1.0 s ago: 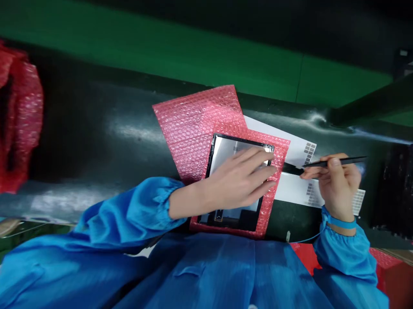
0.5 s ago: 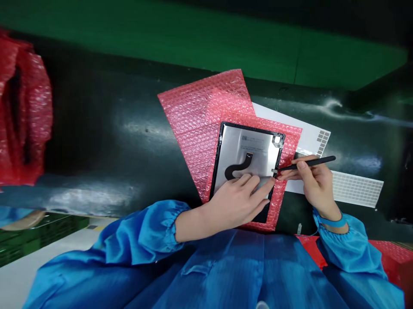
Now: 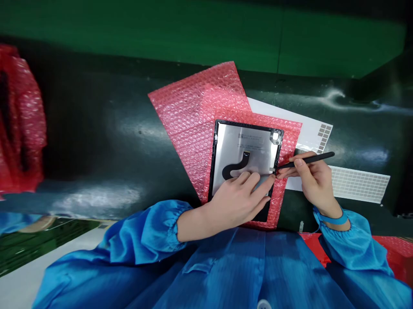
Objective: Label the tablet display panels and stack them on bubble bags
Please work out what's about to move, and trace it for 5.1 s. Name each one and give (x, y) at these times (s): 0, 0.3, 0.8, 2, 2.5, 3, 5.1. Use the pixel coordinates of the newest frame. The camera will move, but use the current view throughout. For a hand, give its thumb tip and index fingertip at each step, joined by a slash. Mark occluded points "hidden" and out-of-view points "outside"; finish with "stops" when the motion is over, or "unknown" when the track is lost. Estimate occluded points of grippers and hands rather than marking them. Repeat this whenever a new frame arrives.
black tweezers: (306, 160) (305, 161) (337, 161) (370, 183) (271, 152) (250, 144) hidden
tablet display panel: (245, 171) (244, 171) (241, 169) (238, 165) (255, 174) (266, 170) hidden
white sheet with grid of labels: (342, 184) (342, 184) (342, 184) (332, 181) (339, 184) stops
left hand: (268, 196)/(272, 177) (269, 195)/(273, 173) (272, 195)/(270, 169) (303, 221)/(310, 187) (260, 224)/(253, 187) (253, 215)/(251, 175) unknown
right hand: (296, 159)/(292, 161) (295, 159)/(291, 161) (326, 155)/(317, 158) (363, 178)/(354, 180) (256, 146)/(257, 149) (236, 144)/(239, 145) unknown

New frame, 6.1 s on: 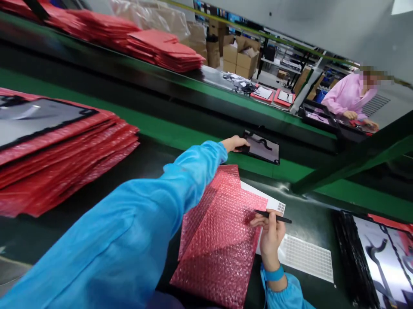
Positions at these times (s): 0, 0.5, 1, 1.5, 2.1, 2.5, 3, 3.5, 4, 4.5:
black tweezers: (273, 216) (294, 215) (304, 219) (298, 208) (299, 207) (285, 216) (268, 217) (268, 217) (304, 230) (308, 247)
tablet display panel: (242, 180) (218, 212) (221, 226) (221, 226) (221, 226) (223, 230) (224, 232) (224, 231) (222, 227) (219, 224)
white sheet with grid of labels: (300, 256) (300, 256) (300, 256) (300, 256) (300, 256) (300, 256) (300, 256) (300, 256) (300, 256) (290, 248)
right hand: (273, 212)/(268, 212) (298, 211)/(293, 209) (298, 213)/(295, 215) (290, 203)/(289, 208) (293, 202)/(291, 207) (282, 210)/(280, 215) (260, 214)/(261, 218) (260, 214)/(261, 218) (295, 225)/(293, 227) (298, 242)/(298, 244)

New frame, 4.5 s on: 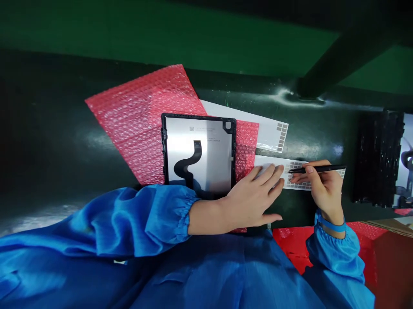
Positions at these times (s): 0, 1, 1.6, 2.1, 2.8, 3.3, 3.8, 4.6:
black tweezers: (318, 169) (201, 137) (198, 134) (212, 136) (270, 136) (270, 134) (269, 132) (313, 142)
tablet display panel: (199, 163) (225, 163) (234, 163) (230, 165) (228, 156) hidden hidden hidden
pink bubble bag: (210, 173) (210, 173) (210, 173) (210, 173) (219, 174) hidden hidden hidden
pink bubble bag: (142, 120) (142, 120) (142, 120) (142, 120) (142, 120) (142, 120) (142, 120) (220, 170)
white sheet with grid of labels: (294, 174) (285, 173) stops
left hand: (281, 216)/(281, 179) (219, 213)/(219, 177) (203, 191)/(215, 175) (199, 187)/(193, 178) (187, 148)/(181, 129) unknown
right hand: (305, 166)/(304, 167) (187, 132)/(197, 140) (184, 133)/(192, 138) (202, 131)/(206, 137) (271, 133)/(268, 133) unknown

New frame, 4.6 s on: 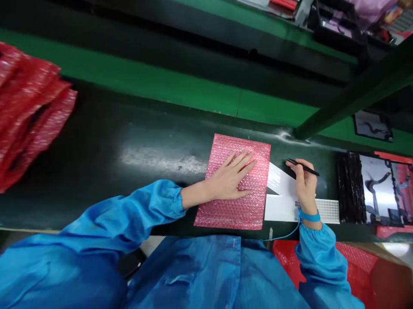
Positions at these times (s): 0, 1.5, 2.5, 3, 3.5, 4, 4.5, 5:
black tweezers: (303, 167) (306, 196) (315, 164) (319, 163) (319, 162) (323, 156) (283, 157) (274, 162)
tablet display panel: (373, 125) (373, 125) (373, 125) (373, 125) (318, 120) (229, 110) (227, 174) (232, 176)
white label sheet, mostly empty: (279, 180) (279, 180) (268, 165) (273, 164) stops
left hand: (254, 194)/(258, 161) (254, 188)/(254, 162) (287, 199)/(288, 175) (304, 108)/(302, 113) unknown
right hand: (299, 165)/(296, 161) (299, 194)/(297, 183) (310, 159)/(307, 165) (322, 158)/(312, 162) (323, 158)/(312, 161) (325, 154)/(315, 155) (280, 153)/(278, 158) (268, 157)/(269, 163)

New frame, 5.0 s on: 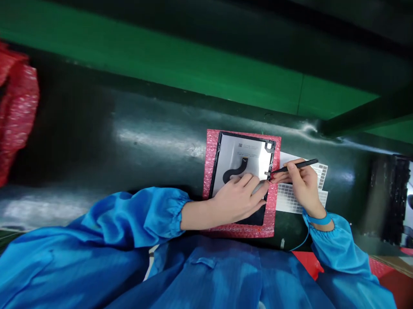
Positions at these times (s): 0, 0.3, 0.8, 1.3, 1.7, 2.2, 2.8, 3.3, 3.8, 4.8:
black tweezers: (294, 167) (293, 167) (294, 167) (315, 173) (316, 189) (328, 190) (315, 188) (301, 172) (319, 188) (248, 153)
left hand: (264, 199)/(266, 183) (263, 200)/(265, 184) (264, 200)/(265, 176) (267, 203)/(266, 180) (261, 228)/(272, 206) (264, 229)/(274, 204) (273, 234)/(281, 200) (264, 229)/(261, 205) (268, 224)/(279, 206) (242, 214)/(248, 180)
right hand: (288, 162)/(286, 166) (287, 162)/(285, 167) (285, 163)/(283, 167) (307, 169)/(300, 172) (310, 186)/(305, 186) (322, 185)/(317, 186) (307, 185)/(304, 185) (293, 169)/(290, 171) (315, 184)/(313, 186) (236, 147)/(240, 152)

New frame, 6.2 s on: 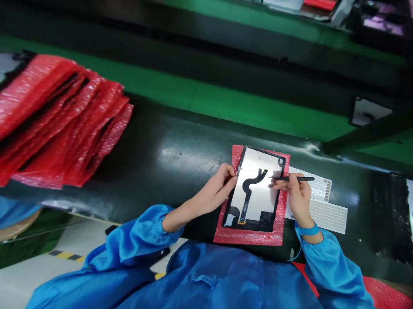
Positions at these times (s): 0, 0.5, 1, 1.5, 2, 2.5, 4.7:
black tweezers: (294, 179) (299, 178) outside outside (311, 273) (347, 302) (304, 199)
tablet display panel: (256, 189) (227, 172) (189, 149) stops
tablet display panel: (370, 113) (370, 113) (370, 113) (370, 113) (370, 113) (370, 113) (304, 97)
pink bubble bag: (254, 197) (219, 170) (190, 148) stops
bunch of pink bubble bags: hidden hidden outside outside (354, 305) outside (258, 192)
right hand: (292, 172)/(287, 176) (305, 175)/(292, 174) outside outside (308, 261)/(303, 265) (350, 292)/(338, 290) (295, 193)/(292, 189)

